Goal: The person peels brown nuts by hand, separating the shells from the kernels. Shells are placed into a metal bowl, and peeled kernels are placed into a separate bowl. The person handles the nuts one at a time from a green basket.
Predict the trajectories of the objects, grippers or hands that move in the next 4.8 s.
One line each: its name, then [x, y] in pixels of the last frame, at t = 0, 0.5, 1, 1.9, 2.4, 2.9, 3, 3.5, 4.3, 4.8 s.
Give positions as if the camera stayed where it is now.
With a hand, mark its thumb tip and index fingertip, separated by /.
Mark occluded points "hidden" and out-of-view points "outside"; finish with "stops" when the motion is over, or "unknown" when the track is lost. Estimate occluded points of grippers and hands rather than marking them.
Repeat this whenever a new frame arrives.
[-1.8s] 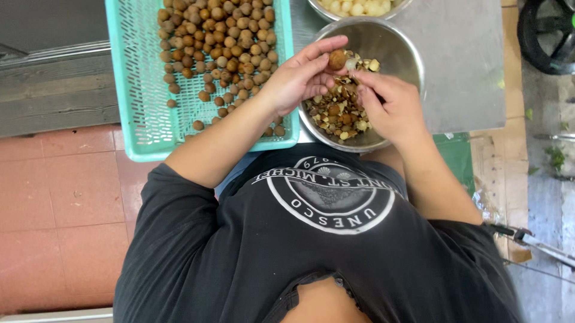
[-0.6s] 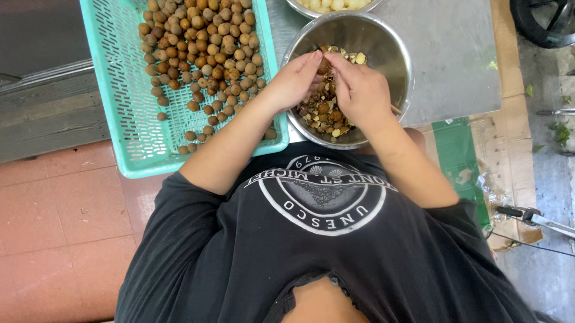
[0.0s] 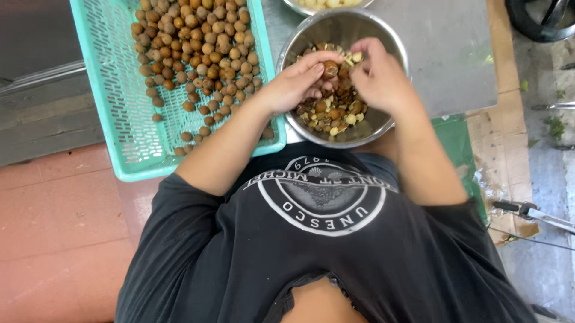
thin wooden-handled pitting tool: [364, 88] [368, 89] [367, 83] [392, 90] [374, 94] [361, 68] [358, 65] [404, 37] [360, 76] [366, 81]
round brown longan fruit: [330, 69] [325, 61] [315, 54] [322, 64] [329, 58] [316, 47] [314, 44] [318, 46] [319, 45] [318, 55]
pale peeled longan fruit: [332, 60] [332, 60] [332, 60] [332, 60] [332, 61] [332, 63] [334, 61] [385, 18] hidden hidden
left hand: [325, 66]/[342, 63] [323, 70]/[329, 52] [317, 66]/[315, 46] [325, 75]/[321, 61] [321, 64]/[330, 48] [310, 54]/[316, 36] [309, 53]/[314, 34] [312, 54]/[319, 36] [312, 54]/[317, 34] [310, 54]/[319, 46]
right hand: [355, 70]/[356, 51] [339, 79]/[338, 61] [345, 83]/[344, 76] [375, 81]/[375, 87] [359, 85]/[357, 71] [335, 67]/[338, 53] [336, 65]/[337, 50] [376, 27]/[384, 16] [338, 63]/[334, 49] [331, 66]/[328, 60]

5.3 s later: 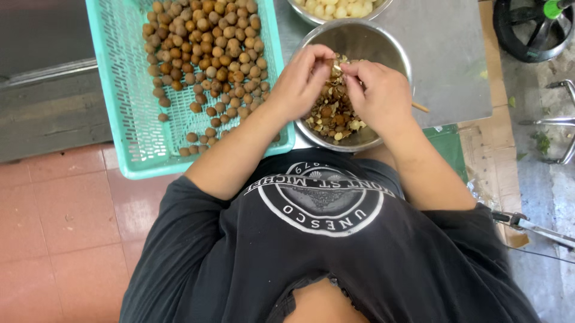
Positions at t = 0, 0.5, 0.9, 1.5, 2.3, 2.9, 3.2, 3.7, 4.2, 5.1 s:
thin wooden-handled pitting tool: [382, 89] [380, 94] [369, 99] [366, 96] [366, 84] [356, 88] [367, 91] hidden hidden [362, 118]
round brown longan fruit: [333, 65] [326, 81] [326, 92] [326, 79] [332, 72] [310, 37] [329, 61] [345, 53] hidden hidden
left hand: [322, 63]/[326, 58] [321, 65]/[322, 84] [323, 71]/[320, 98] [323, 59]/[311, 91] [328, 77]/[337, 60] [307, 50]/[310, 31] [326, 73]/[326, 53] [315, 69]/[324, 61] [180, 28]/[166, 21] [230, 20]/[226, 14]
right hand: [344, 75]/[344, 69] [340, 91]/[338, 84] [342, 96]/[337, 96] [345, 88]/[339, 86] [339, 74]/[341, 68] [341, 71]/[343, 70] [342, 77]/[336, 46] [356, 57]/[355, 34] [347, 67]/[346, 40] [344, 111]/[333, 97]

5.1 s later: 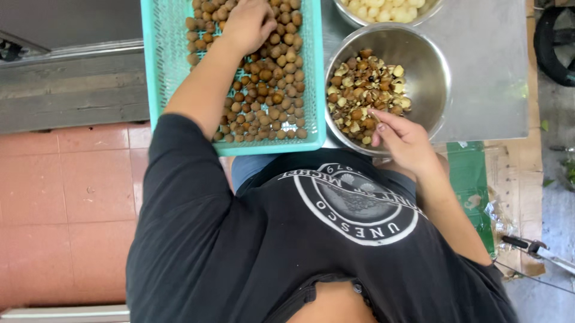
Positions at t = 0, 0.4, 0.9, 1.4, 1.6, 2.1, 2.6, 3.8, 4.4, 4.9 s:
thin wooden-handled pitting tool: [395, 136] [395, 109] [408, 108] [416, 101] [400, 107] [394, 114] [403, 124] [405, 122] [403, 124] [402, 127]
round brown longan fruit: hidden [328, 67] [351, 81] [353, 115] [356, 81] [357, 84] [358, 90] [359, 90] [356, 91] [348, 100]
left hand: [274, 23]/[271, 17] [323, 63]/[337, 55] [343, 80]/[354, 76] [356, 104]/[361, 109] [350, 82]/[363, 73] [357, 92]/[363, 74] [358, 88]/[363, 82] [355, 83]/[363, 85] [349, 80]/[361, 87] [354, 72]/[342, 107]
right hand: [378, 127]/[368, 112] [361, 103]/[352, 74] [372, 103]/[359, 76] [397, 81]/[392, 61] [388, 104]/[394, 87] [376, 101]/[371, 94] [372, 107]/[375, 99] [372, 104]/[376, 101] [373, 105]/[376, 102] [365, 114]/[369, 110]

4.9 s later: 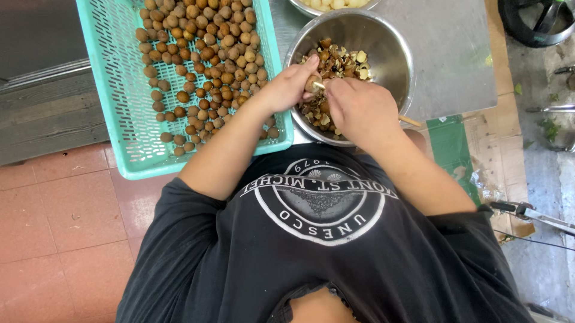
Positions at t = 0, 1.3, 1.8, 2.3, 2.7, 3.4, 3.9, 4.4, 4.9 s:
thin wooden-handled pitting tool: [367, 103] [364, 101] [369, 93] [342, 135] [368, 115] [354, 93] [351, 98] [364, 78] [369, 97]
round brown longan fruit: [314, 83] [322, 88] [320, 75] [314, 70] [321, 74] [325, 79] [306, 56] [315, 72] [322, 73]
left hand: [315, 53]/[309, 91] [317, 76]/[309, 97] [315, 67]/[317, 79] [312, 70]/[321, 61] [318, 84]/[327, 63] [318, 82]/[323, 68] [299, 63]/[305, 44] [308, 74]/[318, 58] [315, 79]/[317, 64]
right hand: [329, 96]/[332, 90] [331, 97]/[329, 95] [345, 87]/[333, 94] [345, 111]/[340, 118] [351, 94]/[349, 96] [334, 70]/[336, 70] [331, 83]/[337, 82] [346, 65]/[343, 61] [336, 89]/[330, 61]

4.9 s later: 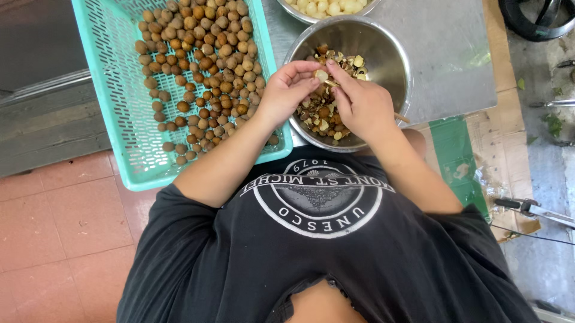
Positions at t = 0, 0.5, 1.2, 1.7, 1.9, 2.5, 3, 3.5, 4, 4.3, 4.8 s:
thin wooden-handled pitting tool: [368, 99] [350, 96] [344, 85] [350, 81] [349, 76] [345, 62] [345, 108] [348, 112] [348, 120] [356, 100] [377, 95]
round brown longan fruit: [322, 76] [320, 80] [320, 64] [321, 50] [343, 15] hidden hidden hidden hidden hidden hidden
round brown longan fruit: hidden hidden hidden hidden hidden hidden hidden hidden [259, 50] [299, 68] [312, 68]
left hand: [315, 82]/[317, 67] [317, 74]/[323, 70] [314, 63]/[319, 53] [311, 65]/[317, 45] [311, 68]/[315, 49] [232, 69]/[232, 57] [246, 78]/[239, 54] [232, 64]/[224, 55] [255, 57]/[259, 39] [287, 68]/[299, 50] [308, 75]/[312, 58]
right hand: [336, 91]/[329, 64] [331, 88]/[315, 74] [328, 69]/[317, 54] [331, 54]/[325, 31] [353, 25]/[349, 11] [331, 50]/[324, 48] [327, 99]/[315, 90] [332, 105]/[323, 87] [324, 108]/[314, 100] [328, 94]/[317, 66] [336, 91]/[318, 64]

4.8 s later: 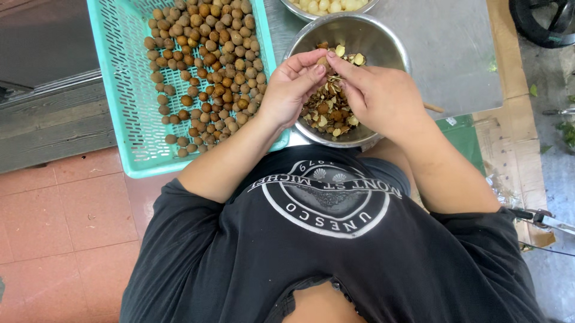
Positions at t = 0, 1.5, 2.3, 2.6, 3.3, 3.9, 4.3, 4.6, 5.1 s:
thin wooden-handled pitting tool: [386, 88] [364, 89] [374, 94] [375, 96] [386, 96] [377, 89] [375, 80] [373, 84] [354, 92]
round brown longan fruit: [323, 63] [331, 60] [328, 70] [325, 71] [328, 82] [328, 81] [340, 68] [336, 74] [335, 67]
left hand: [319, 69]/[322, 53] [322, 66]/[327, 52] [321, 66]/[329, 65] [320, 52]/[327, 73] [328, 62]/[332, 86] [323, 59]/[331, 87] [332, 77]/[338, 62] [332, 77]/[337, 65] [323, 66]/[329, 56]
right hand: [346, 84]/[329, 58] [345, 78]/[343, 72] [337, 80]/[341, 76] [333, 84]/[343, 84] [343, 90]/[348, 87] [345, 83]/[339, 94] [347, 74]/[349, 67] [342, 78]/[344, 70] [353, 64]/[347, 65]

